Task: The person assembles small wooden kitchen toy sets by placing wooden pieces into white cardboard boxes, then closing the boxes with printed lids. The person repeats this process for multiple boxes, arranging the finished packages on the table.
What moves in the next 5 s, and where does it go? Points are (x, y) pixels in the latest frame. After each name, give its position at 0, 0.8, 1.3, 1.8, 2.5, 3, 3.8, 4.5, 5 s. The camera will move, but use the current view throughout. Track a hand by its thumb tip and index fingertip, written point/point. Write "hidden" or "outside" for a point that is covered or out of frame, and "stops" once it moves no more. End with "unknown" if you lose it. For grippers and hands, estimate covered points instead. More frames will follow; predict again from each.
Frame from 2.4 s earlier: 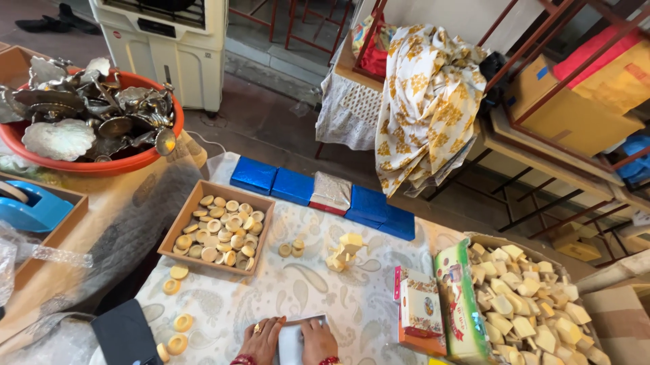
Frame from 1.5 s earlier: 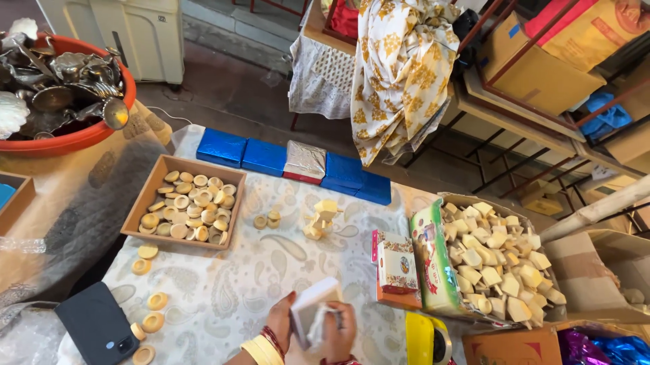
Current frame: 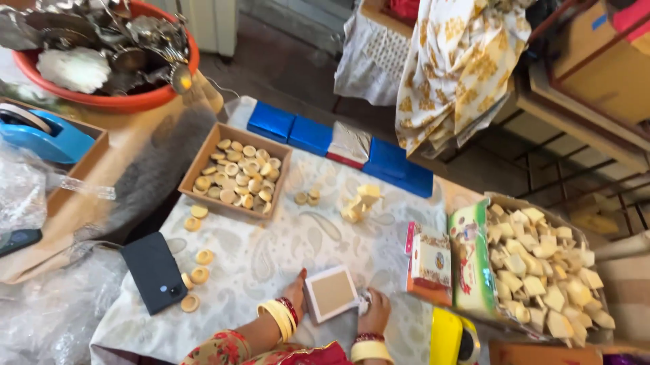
small white cardboard box: (331, 293) (339, 308) (349, 295) (332, 302) (330, 291) (338, 292) (348, 292) (346, 291) (356, 284)
crumpled white cloth: (364, 302) (373, 302) (380, 301) (364, 295) (340, 286) (352, 296) (366, 307) (368, 302) (370, 298)
left hand: (303, 269)/(313, 278) (328, 297)/(324, 305) (344, 324)/(350, 303) (332, 320)/(335, 298) (341, 302)/(342, 272) (350, 307)/(356, 255) (327, 308)/(326, 285) (343, 304)/(340, 279) (342, 296)/(341, 273)
right hand: (367, 293)/(368, 282) (358, 300)/(356, 290) (379, 292)/(379, 286) (340, 280)/(333, 269) (335, 289)/(339, 284) (334, 291)/(339, 298) (380, 291)/(380, 292) (351, 267)/(357, 274) (382, 272)/(372, 278)

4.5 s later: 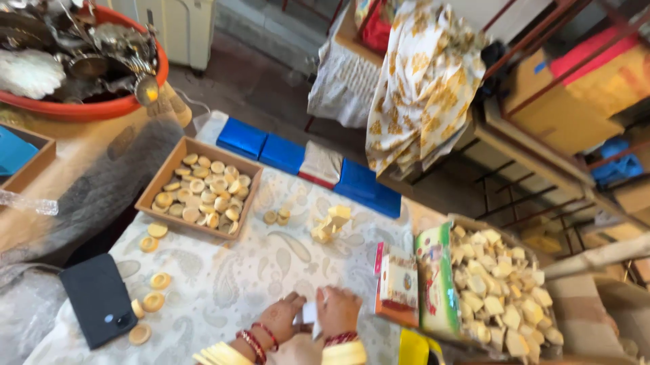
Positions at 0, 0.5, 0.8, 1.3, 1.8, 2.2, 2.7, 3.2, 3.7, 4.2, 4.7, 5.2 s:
small white cardboard box: (310, 314) (321, 307) (295, 300) (281, 305) (288, 305) (281, 302) (284, 301) (289, 300) (294, 299) (293, 300) (287, 299) (282, 298)
crumpled white cloth: (331, 324) (333, 320) (293, 319) (286, 299) (267, 312) hidden hidden hidden (266, 318) (277, 303) hidden hidden
left hand: (306, 327)/(304, 301) (306, 320)/(306, 295) (287, 298)/(284, 277) (271, 337)/(261, 278) (270, 335)/(262, 280) (273, 331)/(265, 278) (276, 328)/(267, 276) (274, 328)/(267, 277) (272, 331)/(269, 279) (275, 330)/(271, 277) (275, 326)/(268, 273) (273, 325)/(265, 272)
right hand: (317, 288)/(323, 296) (348, 294)/(337, 300) (301, 312)/(297, 310) (313, 294)/(316, 283) (270, 321)/(265, 306) (281, 300)/(285, 278) (291, 298)/(286, 292) (278, 299)/(273, 291) (270, 314)/(266, 310) (279, 315)/(275, 306) (283, 309)/(282, 301) (285, 299)/(285, 293)

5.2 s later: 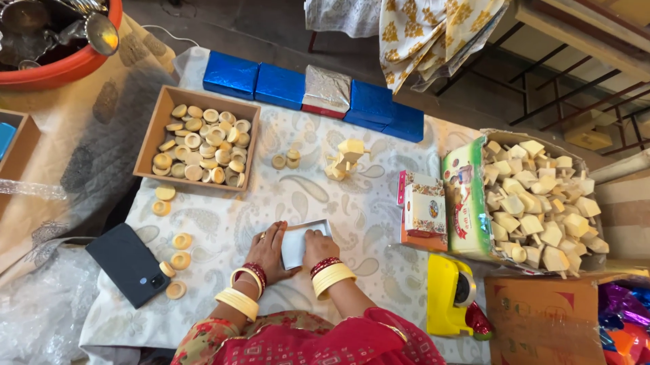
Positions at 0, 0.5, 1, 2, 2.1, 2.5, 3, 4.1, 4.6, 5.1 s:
small white cardboard box: (304, 243) (304, 245) (308, 246) (307, 242) (310, 242) (310, 243) (305, 242) (313, 247) (312, 242) (321, 246)
crumpled white cloth: hidden hidden (308, 267) (312, 248) (313, 249) (320, 254) hidden (344, 240) (359, 259) (304, 233)
left hand: (299, 268)/(283, 221) (299, 272)/(282, 225) (298, 273)/(285, 223) (302, 272)/(285, 224) (302, 271)/(285, 223) (302, 271)/(286, 222) (302, 271)/(285, 222) (299, 272)/(291, 228) (314, 269)/(316, 260) (298, 248)/(300, 236)
right hand: (309, 242)/(308, 237) (308, 243)/(307, 234) (304, 260)/(303, 259) (317, 251)/(312, 248) (310, 264)/(301, 259) (326, 265)/(318, 259) (308, 244)/(304, 238) (345, 240)/(345, 232) (364, 256)/(369, 252) (290, 260)/(296, 231)

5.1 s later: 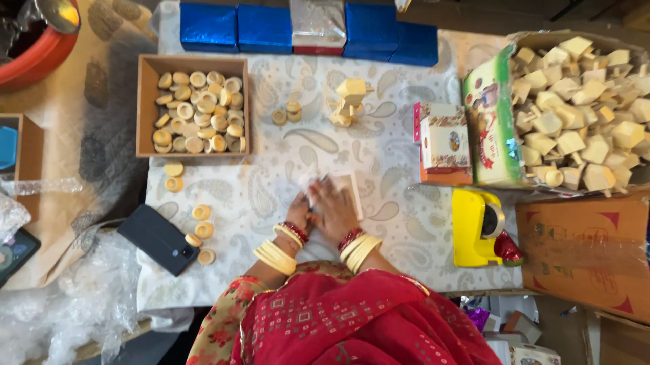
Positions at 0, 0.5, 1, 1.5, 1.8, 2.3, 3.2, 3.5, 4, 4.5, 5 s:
small white cardboard box: (341, 197) (335, 201) (325, 200) (331, 199) (323, 200) (331, 200) (324, 173) (341, 178) (358, 178) stops
crumpled white cloth: (317, 189) (374, 204) (328, 180) (343, 187) (350, 200) (360, 219) (397, 205) stops
wooden spinning top: (351, 89) (351, 89) (351, 89) (351, 89) (351, 89) (351, 89) (351, 89) (351, 89) (351, 89) (357, 91) (353, 103)
left hand: (319, 202)/(318, 190) (311, 194)/(315, 191) (308, 197)/(311, 192) (319, 200)/(316, 191) (316, 198)/(312, 191) (318, 195)/(311, 189) (319, 190)/(309, 175) (335, 203)/(341, 189) (354, 189)/(352, 172) (349, 106)/(364, 63) (347, 124)/(358, 93)
right hand: (308, 218)/(310, 188) (378, 207)/(377, 195) (322, 202)/(318, 178) (355, 185)/(350, 171) (324, 187)/(317, 171) (356, 218)/(363, 199) (390, 213)/(395, 199) (388, 211)/(395, 197) stops

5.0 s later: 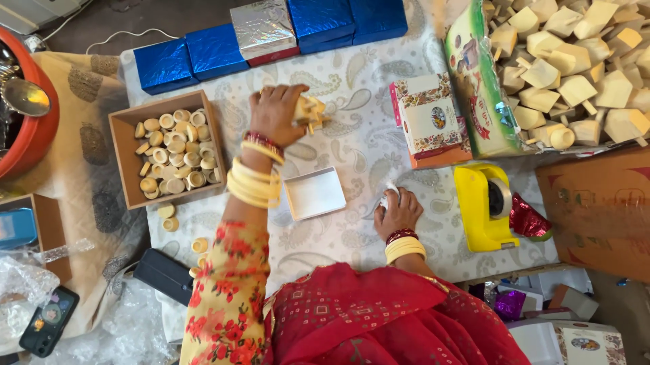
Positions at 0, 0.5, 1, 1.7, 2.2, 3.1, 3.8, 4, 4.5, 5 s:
wooden spinning top: (307, 107) (330, 185) stops
wooden spinning top: (298, 109) hidden hidden (271, 195) (269, 195) (311, 207) stops
left hand: (307, 130)/(309, 95) (323, 193)/(330, 171) (328, 195)/(332, 175) (310, 198)/(297, 184) (307, 196)/(297, 188) (321, 224)/(311, 200) (343, 209)/(320, 178) (342, 208)/(319, 176) (219, 251)/(203, 242) (260, 192)/(255, 191)

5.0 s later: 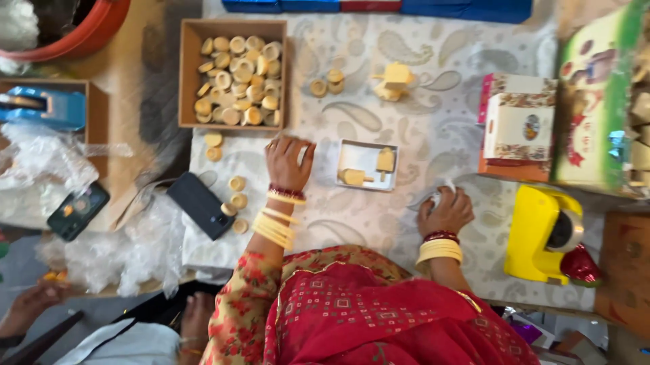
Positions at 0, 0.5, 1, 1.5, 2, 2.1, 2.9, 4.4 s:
round wooden disc: (318, 87) (313, 86) (344, 143) (357, 152) (370, 160) stops
round wooden disc: hidden hidden (337, 149) hidden hidden hidden (352, 153) (350, 156)
left hand: (309, 145)/(305, 143) (317, 97)/(311, 76) (344, 147)/(342, 130) (347, 162)/(355, 155) (368, 171)/(375, 151) (368, 174)/(374, 152) (377, 188)/(365, 163) (358, 195)/(362, 182)

